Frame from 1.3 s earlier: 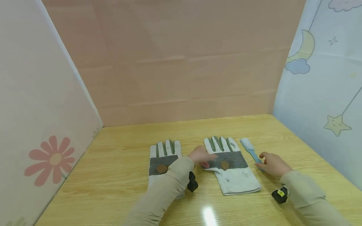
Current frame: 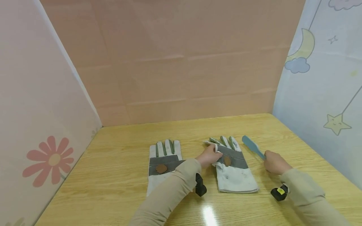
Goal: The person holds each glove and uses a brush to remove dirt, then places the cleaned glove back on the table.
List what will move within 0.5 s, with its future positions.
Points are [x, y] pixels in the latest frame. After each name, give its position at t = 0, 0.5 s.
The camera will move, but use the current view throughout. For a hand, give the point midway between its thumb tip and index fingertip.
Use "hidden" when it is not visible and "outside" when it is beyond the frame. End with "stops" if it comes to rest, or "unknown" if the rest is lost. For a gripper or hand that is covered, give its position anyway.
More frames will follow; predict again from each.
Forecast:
white and gray work glove: [232, 164] [224, 148]
light blue brush: [245, 144] [239, 136]
brown lump of dirt: [227, 161] [220, 145]
left hand: [225, 154] [217, 135]

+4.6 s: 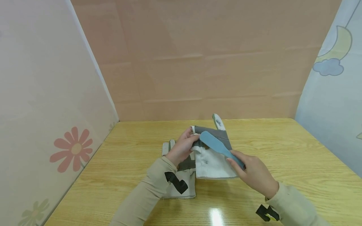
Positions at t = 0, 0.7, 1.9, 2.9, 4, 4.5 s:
light blue brush: [223, 149] [226, 152] [223, 149] [228, 148] [231, 146] [226, 150]
right hand: [231, 159] [234, 164] [232, 162] [236, 157] [239, 155] [234, 159]

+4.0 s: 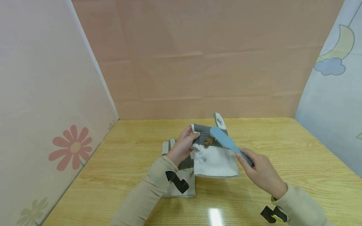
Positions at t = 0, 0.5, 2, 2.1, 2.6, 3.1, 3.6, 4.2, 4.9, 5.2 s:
light blue brush: [232, 146] [226, 149] [227, 149] [228, 148] [225, 150] [228, 148] [232, 145] [226, 149] [226, 151] [231, 145]

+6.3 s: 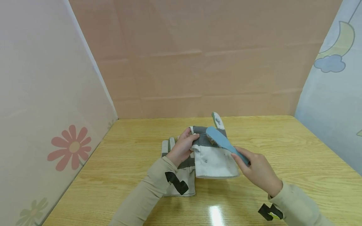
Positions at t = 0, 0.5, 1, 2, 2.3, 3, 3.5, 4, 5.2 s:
right hand: [236, 154] [237, 153] [240, 152] [237, 155] [239, 154] [239, 159] [242, 159] [241, 159] [238, 156]

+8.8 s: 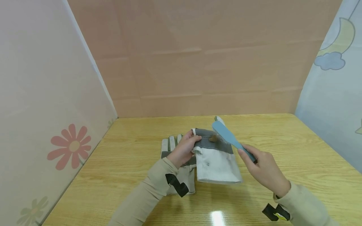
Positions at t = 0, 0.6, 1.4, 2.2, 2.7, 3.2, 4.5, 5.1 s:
white and gray work glove: hidden [210, 147] [213, 151] [207, 149] [206, 149] [213, 153] stops
light blue brush: hidden [231, 151] [228, 148] [237, 153] [245, 157] [259, 151] [229, 150] [226, 153]
brown lump of dirt: hidden hidden hidden hidden [221, 148] [253, 137] [257, 126] [257, 126]

